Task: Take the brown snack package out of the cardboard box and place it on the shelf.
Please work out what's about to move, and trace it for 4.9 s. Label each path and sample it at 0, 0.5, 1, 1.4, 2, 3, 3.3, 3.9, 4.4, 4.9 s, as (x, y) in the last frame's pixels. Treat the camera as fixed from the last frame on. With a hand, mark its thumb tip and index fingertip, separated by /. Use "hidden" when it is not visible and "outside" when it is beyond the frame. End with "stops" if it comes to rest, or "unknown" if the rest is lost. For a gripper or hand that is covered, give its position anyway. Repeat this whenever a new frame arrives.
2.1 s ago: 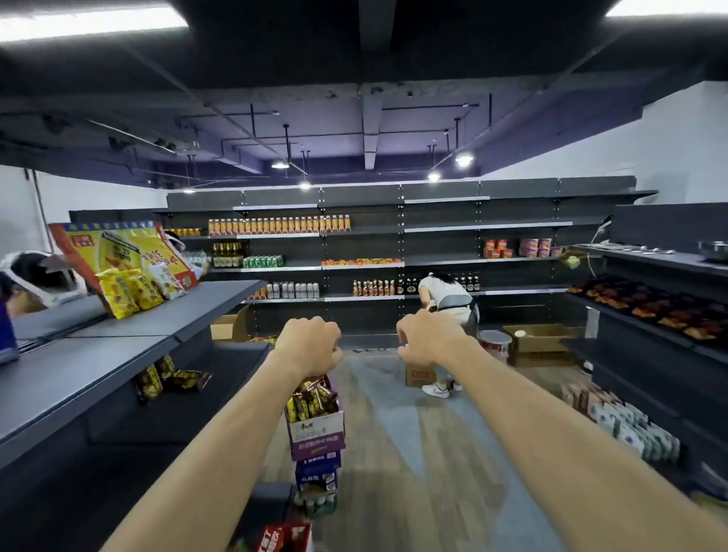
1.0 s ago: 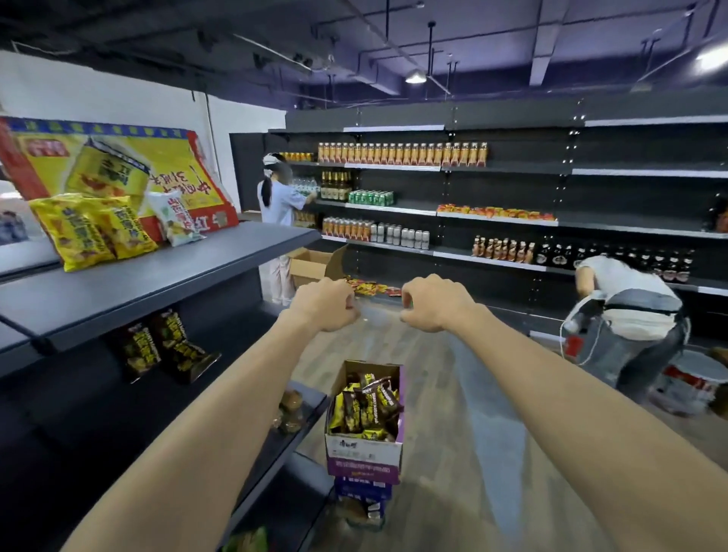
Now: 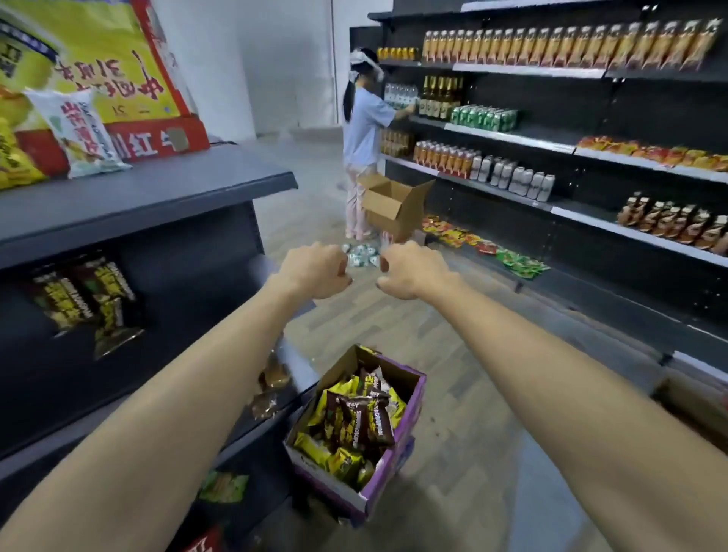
brown snack package: (354, 423) (354, 423) (355, 420) (354, 421) (342, 418) (266, 352) (188, 372) (85, 391) (69, 329) (54, 306)
brown snack package: (379, 421) (379, 421) (376, 405) (379, 416) (376, 397) (308, 326) (251, 332) (187, 342) (158, 305) (157, 292)
left hand: (347, 276)/(338, 276) (338, 392)/(329, 394) (360, 432)/(342, 407) (361, 425)/(349, 395) (360, 423)/(328, 394) (292, 363)/(250, 335) (221, 391)/(165, 357) (127, 413)/(50, 380) (96, 348)/(38, 319) (79, 317)/(30, 288)
right hand: (381, 275)/(386, 266) (377, 374)/(381, 366) (380, 426)/(377, 403) (375, 407)/(386, 392) (368, 396)/(383, 384) (309, 332)/(311, 307) (246, 347)/(253, 313) (181, 358)/(191, 319) (160, 318)/(157, 290) (153, 297)/(154, 273)

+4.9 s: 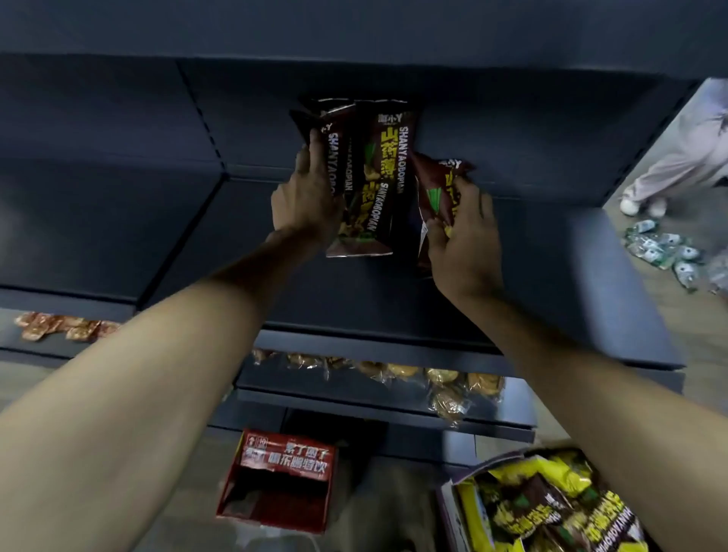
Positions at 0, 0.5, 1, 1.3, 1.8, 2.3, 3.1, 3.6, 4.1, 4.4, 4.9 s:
brown snack package: (439, 207) (440, 220) (450, 223) (466, 221) (477, 211) (448, 208) (328, 158) (319, 181) stops
brown snack package: (364, 216) (364, 216) (370, 226) (383, 205) (389, 158) (393, 165) stops
left hand: (338, 193)/(309, 125) (344, 197)/(321, 134) (388, 223)/(351, 200) (390, 220)/(384, 160) (403, 191)/(379, 127) (395, 211)/(382, 146) (232, 214)/(202, 163) (270, 233)/(253, 181) (387, 243)/(393, 195) (577, 318)/(584, 278) (630, 516)/(622, 489)
right hand: (433, 219)/(456, 178) (436, 231)/(459, 194) (447, 236)/(467, 199) (461, 234)/(483, 200) (470, 223)/(495, 188) (435, 226)/(461, 183) (304, 177)/(332, 129) (300, 200)/(328, 155) (431, 232)/(454, 200) (634, 306)/(655, 272) (685, 530)/(689, 510)

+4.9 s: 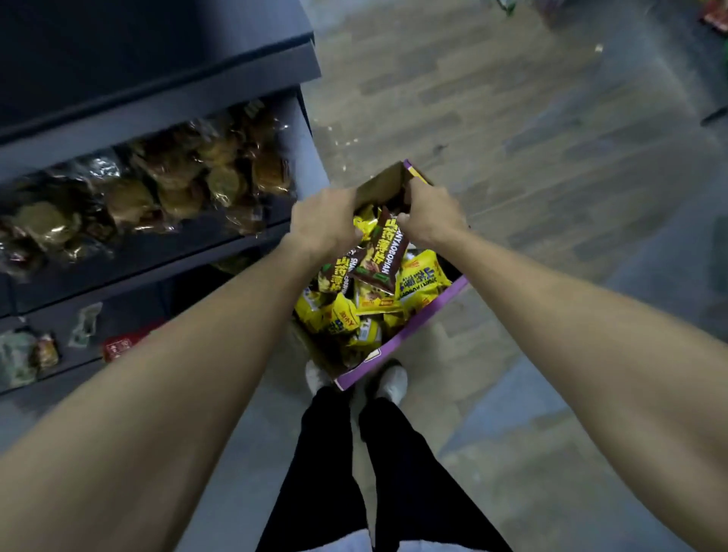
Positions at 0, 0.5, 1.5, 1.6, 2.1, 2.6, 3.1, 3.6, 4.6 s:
brown snack package: (341, 271) (344, 260) (352, 253) (349, 249) (217, 209) outside outside outside outside
brown snack package: (383, 250) (391, 235) (398, 228) (397, 227) (302, 175) outside outside outside outside
left hand: (354, 225)/(348, 207) (343, 279)/(340, 242) (358, 273)/(348, 223) (359, 271)/(342, 217) (231, 238)/(177, 160) outside outside outside outside
right hand: (405, 213)/(410, 197) (366, 251)/(410, 227) (395, 243)/(410, 215) (396, 243)/(408, 211) (321, 207)/(313, 146) outside outside outside outside

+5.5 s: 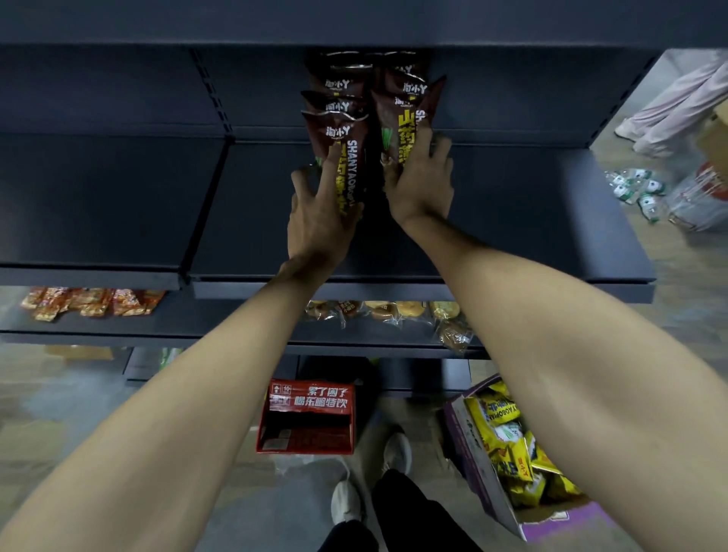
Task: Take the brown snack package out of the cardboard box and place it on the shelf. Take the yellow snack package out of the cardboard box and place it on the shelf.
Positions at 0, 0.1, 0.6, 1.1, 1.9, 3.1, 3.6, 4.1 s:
yellow snack package: hidden hidden hidden (526, 382) (526, 382) (544, 379) (567, 400) (572, 399)
yellow snack package: (556, 438) (556, 438) (556, 438) (556, 438) (556, 438) (560, 418) (604, 432) (595, 431)
left hand: (361, 205)/(336, 146) (358, 210)/(332, 160) (366, 239)/(345, 204) (520, 265)/(508, 242) (555, 408)/(547, 393) (528, 389)/(551, 374) (559, 402)/(576, 384) (559, 408)/(573, 382)
right hand: (389, 162)/(419, 128) (391, 172)/(418, 140) (408, 224)/(419, 196) (583, 281)/(590, 263) (635, 449)/(640, 431) (557, 450)/(576, 418) (603, 459)/(626, 428) (577, 440)/(618, 429)

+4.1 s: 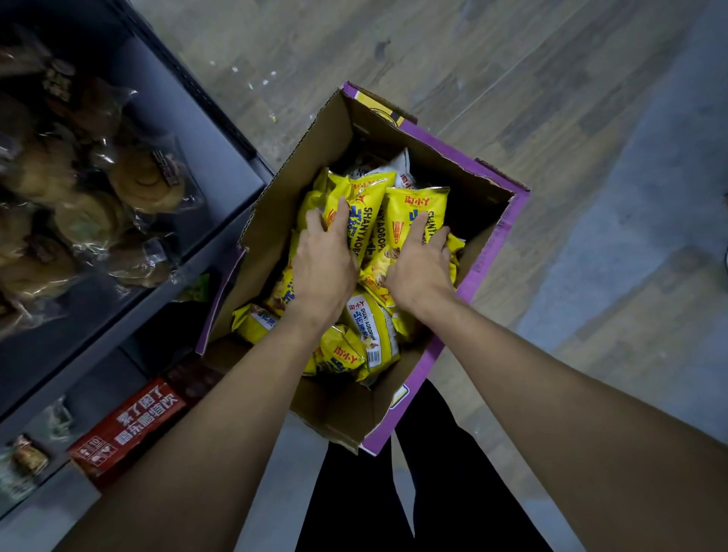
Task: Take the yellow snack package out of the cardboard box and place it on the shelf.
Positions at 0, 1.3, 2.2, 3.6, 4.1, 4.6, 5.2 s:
yellow snack package: (357, 216) (358, 201) (134, 132) hidden hidden hidden hidden
yellow snack package: (409, 233) (411, 227) (299, 77) hidden hidden hidden hidden
left hand: (343, 249)/(339, 195) (374, 233)/(355, 175) (211, 237)/(74, 85) unknown
right hand: (390, 268)/(431, 211) (401, 265)/(424, 201) (308, 201)/(304, 34) unknown

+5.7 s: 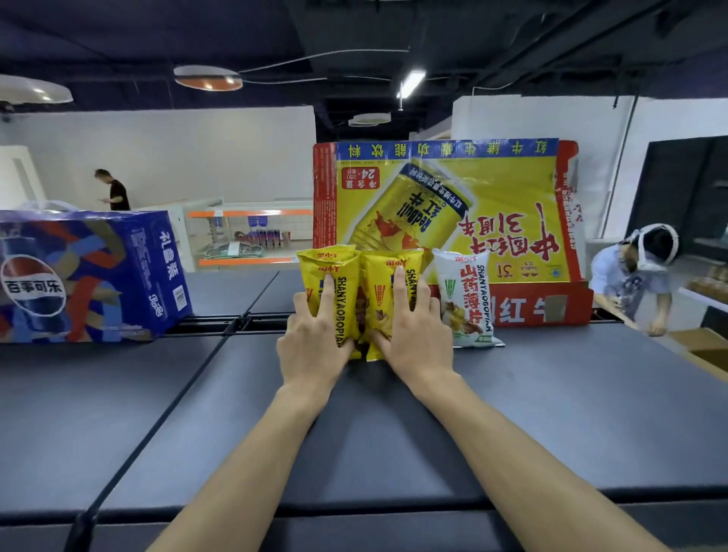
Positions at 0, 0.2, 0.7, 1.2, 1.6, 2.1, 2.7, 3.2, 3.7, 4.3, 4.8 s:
left hand: (352, 340)/(324, 277) (355, 341)/(324, 278) (345, 349)/(326, 277) (395, 351)/(392, 309) outside/(701, 351) outside outside outside outside outside outside
right hand: (370, 325)/(403, 264) (367, 331)/(404, 269) (379, 337)/(414, 282) (489, 345)/(499, 323) outside outside outside outside outside outside outside

